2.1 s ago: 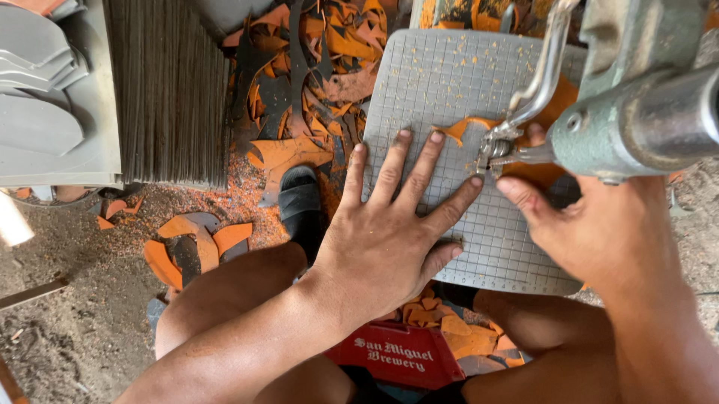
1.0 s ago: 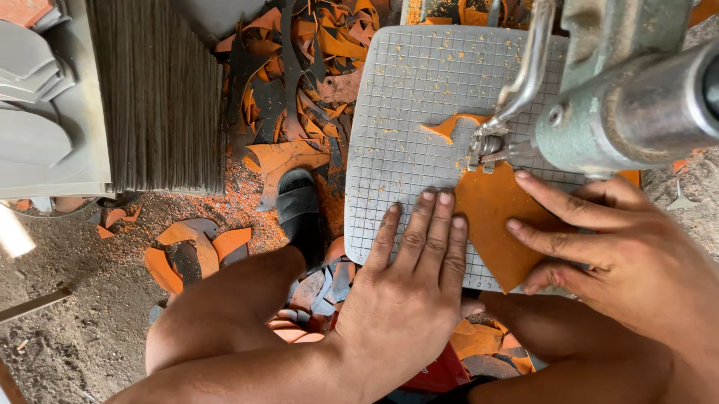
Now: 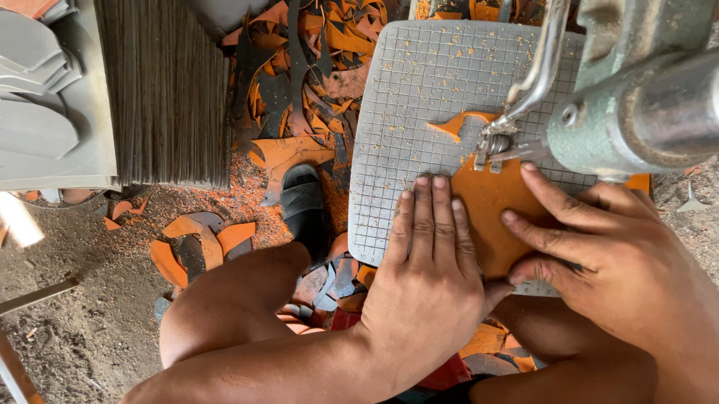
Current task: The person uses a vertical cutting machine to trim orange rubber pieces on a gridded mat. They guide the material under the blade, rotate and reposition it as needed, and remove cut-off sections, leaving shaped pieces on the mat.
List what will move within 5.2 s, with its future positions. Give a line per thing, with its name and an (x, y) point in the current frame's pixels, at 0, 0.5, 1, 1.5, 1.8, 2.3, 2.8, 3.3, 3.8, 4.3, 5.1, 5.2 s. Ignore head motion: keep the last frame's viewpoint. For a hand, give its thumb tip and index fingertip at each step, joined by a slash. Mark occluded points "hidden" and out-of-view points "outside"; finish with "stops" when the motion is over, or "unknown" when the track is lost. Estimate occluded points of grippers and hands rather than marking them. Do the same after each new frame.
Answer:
small orange rubber piece: (498, 215) (501, 205) (502, 196) (503, 182) (504, 173) (508, 158) (511, 145) (519, 137) (526, 132) (531, 143) (535, 152) (537, 152)
thin curved orange rubber scrap: (458, 121) (458, 121) (458, 121) (464, 107) (462, 103) (461, 83) (472, 55) (483, 35) (483, 27) (488, 24) hidden hidden
left hand: (500, 285)/(451, 203) (507, 269)/(453, 191) (502, 259)/(455, 178) (501, 242)/(455, 161) (502, 235)/(454, 153) (492, 222)/(460, 132) (477, 204)/(468, 107) (467, 186)/(479, 93) (458, 173)/(496, 82) (457, 163)/(497, 83) (474, 138)/(493, 71) (483, 133)/(488, 65)
right hand: (522, 280)/(515, 222) (524, 272)/(519, 210) (523, 258)/(521, 199) (517, 239)/(516, 185) (510, 234)/(516, 177) (504, 225)/(542, 175) (477, 218)/(541, 181) (474, 200)/(535, 168) (495, 202)/(534, 169) (574, 174)/(567, 161) (523, 188)/(533, 102) (523, 192)/(552, 106)

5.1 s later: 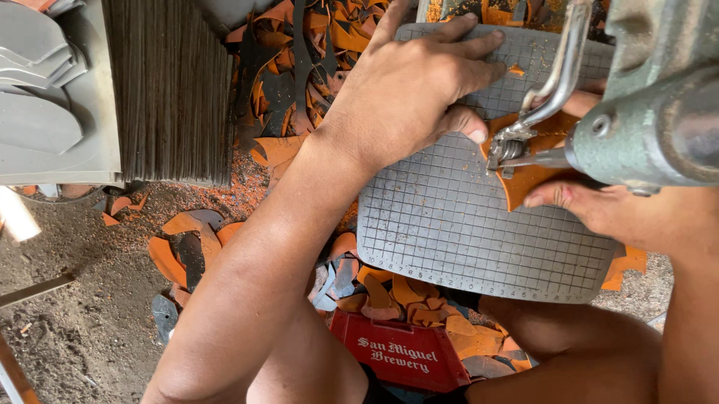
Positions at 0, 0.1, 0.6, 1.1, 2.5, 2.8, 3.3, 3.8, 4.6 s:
small orange rubber piece: (537, 155) (539, 156) (533, 175) (533, 180) (543, 144) (544, 136) (538, 118) (541, 123) hidden
left hand: (477, 141)/(496, 74) (486, 136)/(492, 69) (439, 170)/(481, 129) (476, 207)/(459, 160) (469, 205)/(490, 127) (481, 198)/(491, 110) (478, 227)/(493, 83) (495, 120)/(497, 67) (307, 220)/(275, 208)
right hand: (525, 190)/(535, 106) (525, 195)/(555, 110) (504, 216)/(539, 171) (503, 207)/(543, 174) (516, 183)/(571, 132) (519, 173)/(574, 126) (524, 169)/(558, 122) (547, 174)/(562, 145) unknown

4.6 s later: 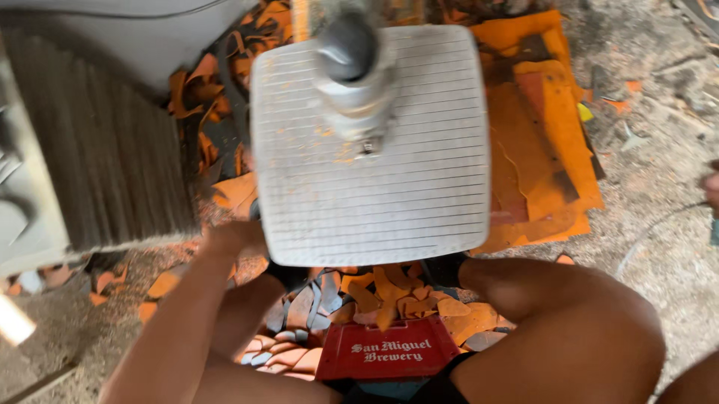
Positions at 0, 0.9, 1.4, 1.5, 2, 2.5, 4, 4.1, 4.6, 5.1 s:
long orange rubber sheet: (503, 168) (509, 163) (673, 135) (661, 171) (428, 245) (375, 203) (387, 293) (353, 271) (296, 181) (291, 169)
left hand: (279, 228)/(251, 224) (444, 295)/(438, 276) (541, 306)/(514, 242) (563, 323)/(514, 223) (412, 308)/(434, 224) (349, 263)/(385, 185) (464, 316)/(409, 214) (432, 287)/(411, 204) (363, 208)/(375, 174) (375, 197)/(375, 157)

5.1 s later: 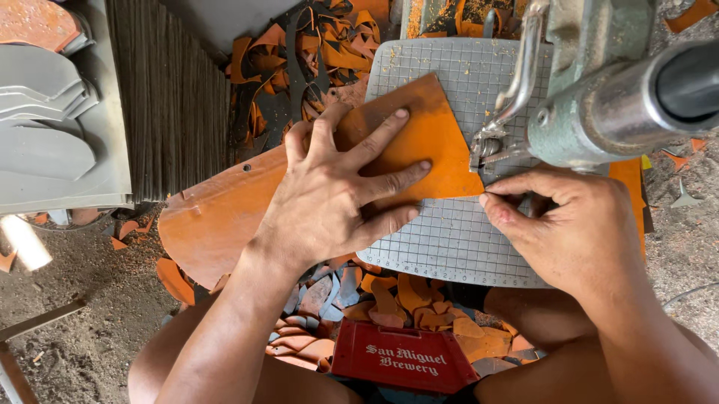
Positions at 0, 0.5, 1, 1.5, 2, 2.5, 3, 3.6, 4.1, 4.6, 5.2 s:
long orange rubber sheet: (320, 185) (319, 165) (319, 163) (319, 159) (317, 170) (327, 192) (342, 221) (369, 255) (377, 262) (513, 336) (512, 307)
left hand: (418, 222)/(422, 173) (419, 213)/(423, 157) (425, 222)/(432, 184) (438, 202)/(444, 166) (442, 199)/(444, 159) (452, 196)/(448, 156) (462, 198)/(447, 160) (473, 192)/(449, 154) (480, 186)/(449, 152) (452, 281)/(445, 218) (432, 308)/(450, 226)
right hand: (484, 207)/(493, 187) (485, 206)/(498, 193) (485, 215)/(500, 196) (485, 209)/(502, 194) (488, 195)/(508, 191) (501, 180)/(515, 170) (505, 169)/(516, 163) (505, 169)/(516, 158) (505, 170)/(517, 158) (466, 299)/(491, 223) (476, 329)/(508, 205)

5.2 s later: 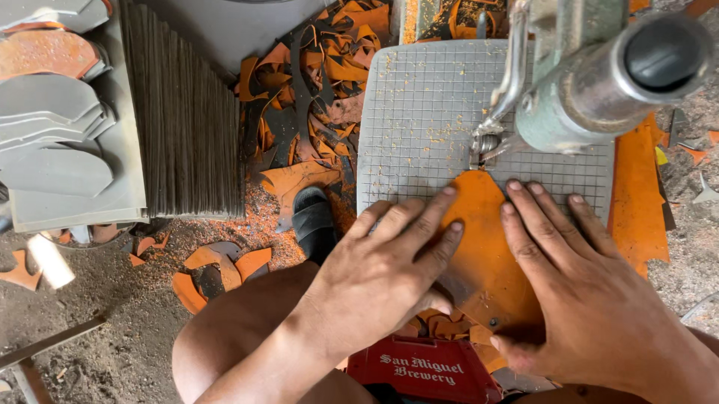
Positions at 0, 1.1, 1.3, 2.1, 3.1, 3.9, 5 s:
long orange rubber sheet: (522, 309) (536, 291) (538, 286) (565, 258) (595, 250) (603, 208) (590, 162)
left hand: (439, 311)/(455, 227) (438, 286)/(452, 216) (446, 281)/(455, 210) (449, 270)/(458, 191) (456, 263)/(459, 189) (469, 246)/(457, 166) (483, 224)/(446, 132)
right hand: (487, 333)/(514, 205) (479, 318)/(514, 182) (486, 316)/(516, 179) (502, 300)/(526, 168) (496, 283)/(526, 210) (507, 265)/(532, 185) (527, 229)/(551, 160)

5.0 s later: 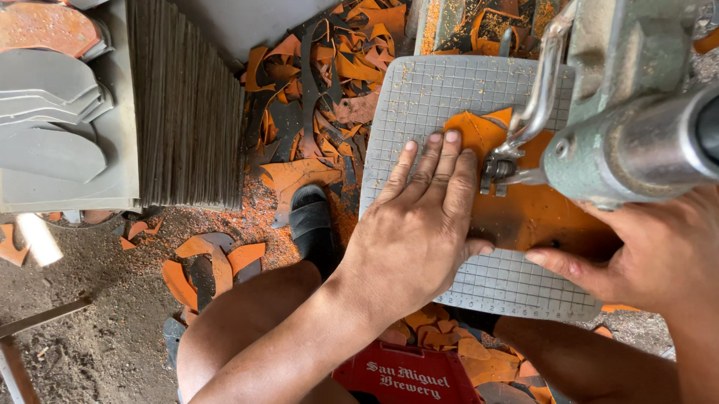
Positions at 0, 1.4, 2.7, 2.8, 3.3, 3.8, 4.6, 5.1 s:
long orange rubber sheet: (607, 196) (571, 122) (515, 64) (511, 60) (475, 65) (439, 77) (422, 68) (422, 60)
left hand: (491, 249)/(463, 152) (405, 204)/(432, 167) (403, 186)/(442, 162) (413, 186)/(445, 161) (461, 225)/(465, 130) (475, 226)/(444, 133) (481, 213)/(453, 125) (485, 203)/(464, 118)
right hand: (532, 255)/(564, 187) (544, 205)/(554, 181) (537, 133)/(557, 86) (535, 135)/(557, 85) (527, 196)/(560, 137) (515, 229)/(525, 187) (520, 204)/(539, 172) (530, 190)/(545, 180)

